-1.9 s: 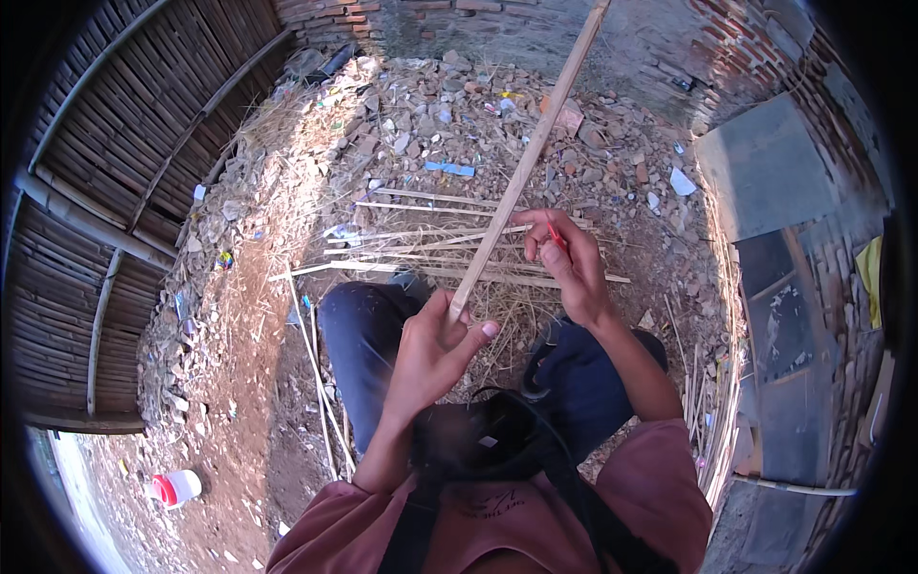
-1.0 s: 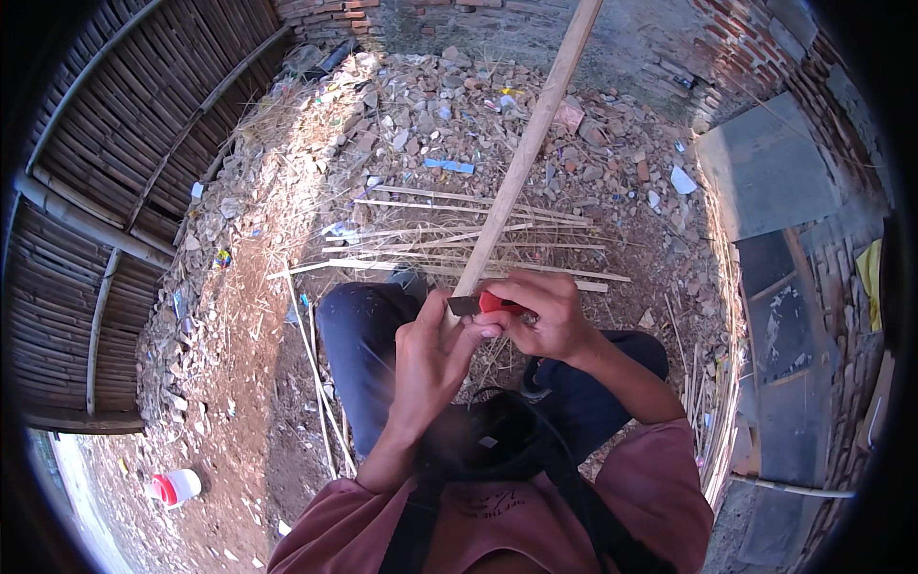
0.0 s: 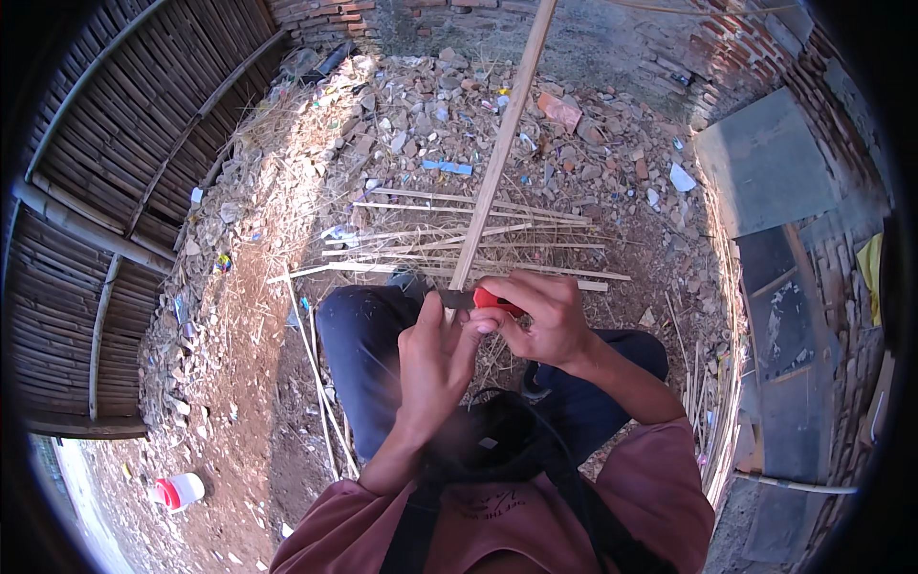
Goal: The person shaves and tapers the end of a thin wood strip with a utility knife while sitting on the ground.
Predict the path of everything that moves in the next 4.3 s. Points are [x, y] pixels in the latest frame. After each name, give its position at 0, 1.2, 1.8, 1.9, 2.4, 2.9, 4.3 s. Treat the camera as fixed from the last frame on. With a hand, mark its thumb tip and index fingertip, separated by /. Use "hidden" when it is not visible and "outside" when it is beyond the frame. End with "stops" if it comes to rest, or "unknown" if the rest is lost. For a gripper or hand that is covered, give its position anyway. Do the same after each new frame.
long thin wood strip: [496, 166] [499, 171] [506, 195] [507, 197] [515, 211] [509, 191] [507, 177]
red utility knife: [485, 298] [491, 277] [542, 207] [548, 195] [581, 153] [556, 209] [479, 309]
left hand: [486, 318]/[463, 310] [467, 306]/[454, 316] [439, 343]/[436, 355] [436, 352]/[433, 364] [423, 378]/[421, 390] [426, 362]/[426, 370] [468, 322]/[444, 332]
right hand: [478, 317]/[482, 289] [484, 288]/[491, 265] [530, 209]/[538, 194] [535, 197]/[543, 183] [566, 150]/[572, 144] [568, 178]/[536, 192] [468, 324]/[471, 303]

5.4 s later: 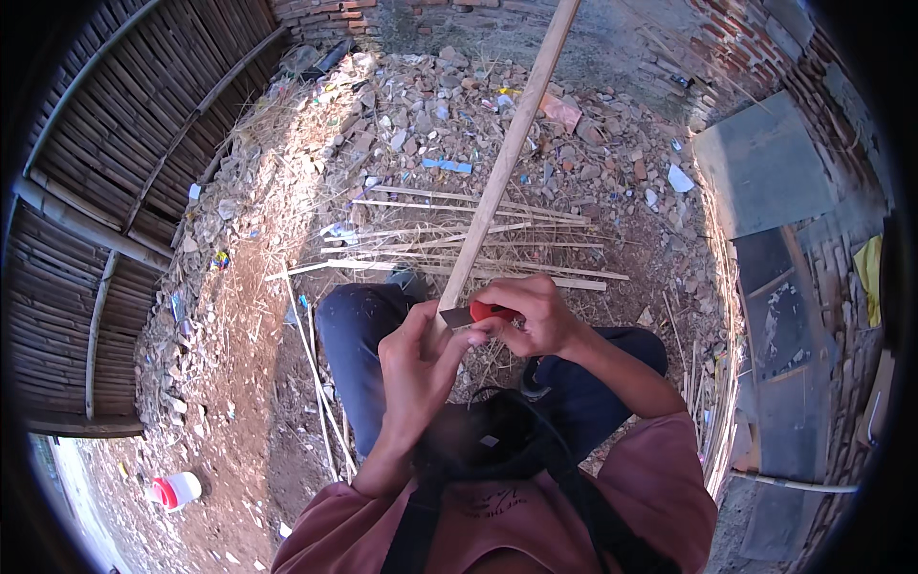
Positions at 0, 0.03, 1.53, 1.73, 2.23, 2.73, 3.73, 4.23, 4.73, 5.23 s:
long thin wood strip: [501, 175] [501, 175] [515, 176] [519, 176] [529, 176] [536, 200] [496, 185] stops
red utility knife: [482, 311] [482, 311] [496, 285] [492, 295] [494, 295] [570, 204] [543, 243] [473, 318] [473, 316] [482, 293]
left hand: [476, 330]/[452, 306] [476, 329]/[452, 306] [451, 319]/[458, 313] [457, 322]/[462, 314] [460, 321]/[459, 313] [458, 350]/[454, 346] [452, 345]/[429, 339] [471, 339]/[441, 312] [465, 329]/[446, 324] [464, 328]/[442, 322]
right hand: [473, 331]/[475, 307] [473, 331]/[475, 307] [484, 299]/[493, 277] [479, 314]/[490, 289] [480, 307]/[496, 287] [554, 210]/[563, 199] [533, 249]/[523, 242] [466, 335]/[469, 314] [464, 333]/[467, 312] [469, 309]/[477, 291]

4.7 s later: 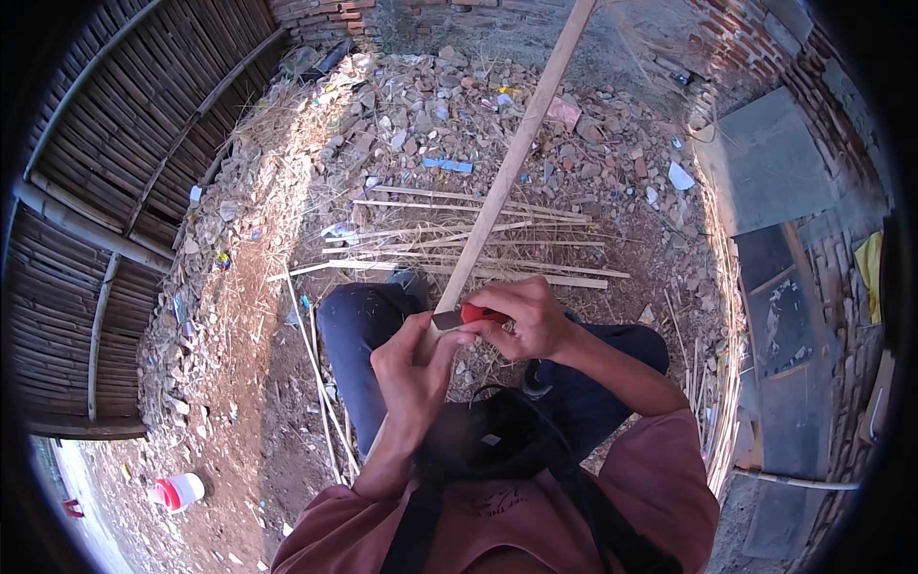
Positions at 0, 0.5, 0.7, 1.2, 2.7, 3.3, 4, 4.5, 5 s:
long thin wood strip: [506, 178] [500, 178] [503, 181] [522, 208] [487, 178] [500, 175] stops
red utility knife: [473, 314] [482, 291] [485, 286] [589, 171] [481, 302] [469, 317] stops
left hand: [466, 327]/[446, 322] [464, 326]/[442, 320] [458, 331]/[434, 324] [447, 361]/[430, 360] [442, 327]/[432, 326] [457, 334]/[441, 323] [461, 333]/[442, 323] [461, 331]/[441, 324] [463, 325]/[443, 325]
right hand: [465, 331]/[468, 310] [469, 307]/[477, 289] [473, 299]/[482, 282] [567, 173]/[569, 167] [468, 321]/[474, 300] [460, 335]/[465, 315] [459, 336]/[465, 313] [459, 335]/[465, 314] [459, 327]/[467, 310]

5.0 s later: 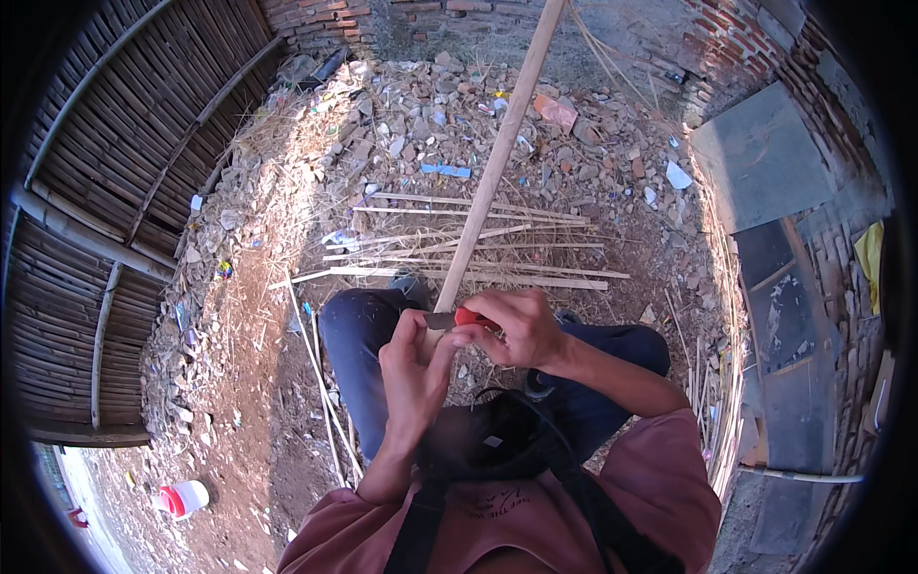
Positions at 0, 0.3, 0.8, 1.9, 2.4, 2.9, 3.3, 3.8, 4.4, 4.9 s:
long thin wood strip: [491, 177] [490, 176] [489, 175] [494, 183] [498, 199] [519, 216] [515, 221] [466, 195] [461, 181] [498, 177]
red utility knife: [466, 317] [468, 313] [469, 308] [476, 301] [519, 234] [569, 179] [573, 163] [507, 284] [491, 286] [478, 307]
left hand: [462, 328]/[442, 328] [463, 326]/[439, 334] [463, 323]/[436, 337] [453, 327]/[440, 330] [453, 346]/[438, 351] [450, 378]/[434, 386] [437, 388]/[429, 397] [422, 338]/[415, 345] [456, 328]/[431, 321] [474, 332]/[450, 322]
right hand: [458, 330]/[466, 313] [460, 326]/[467, 311] [462, 319]/[468, 305] [463, 318]/[477, 300] [505, 246]/[515, 233] [557, 184]/[558, 184] [573, 166]/[562, 167] [499, 303]/[505, 282] [474, 305]/[484, 290] [470, 325]/[473, 305]

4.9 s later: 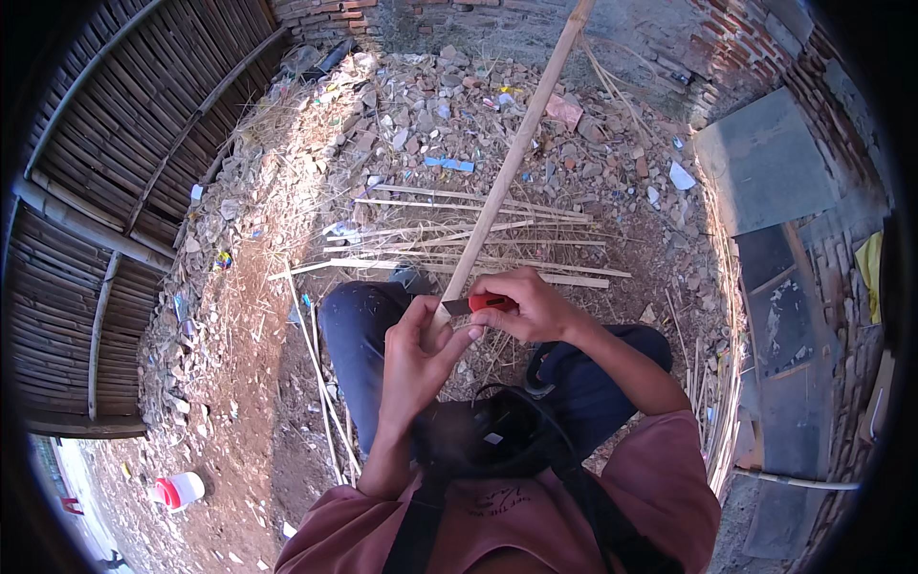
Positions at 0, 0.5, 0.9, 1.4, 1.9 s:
red utility knife: [482, 303] [480, 307] [479, 304] [480, 297] [519, 245]
left hand: [477, 328]/[453, 317] [478, 326]/[458, 318] [472, 320]/[453, 324] [473, 314]/[440, 332] [466, 328]/[443, 338]
right hand: [474, 320]/[477, 301] [470, 325]/[474, 307] [467, 321]/[476, 303] [468, 314]/[480, 294] [499, 260]/[513, 245]

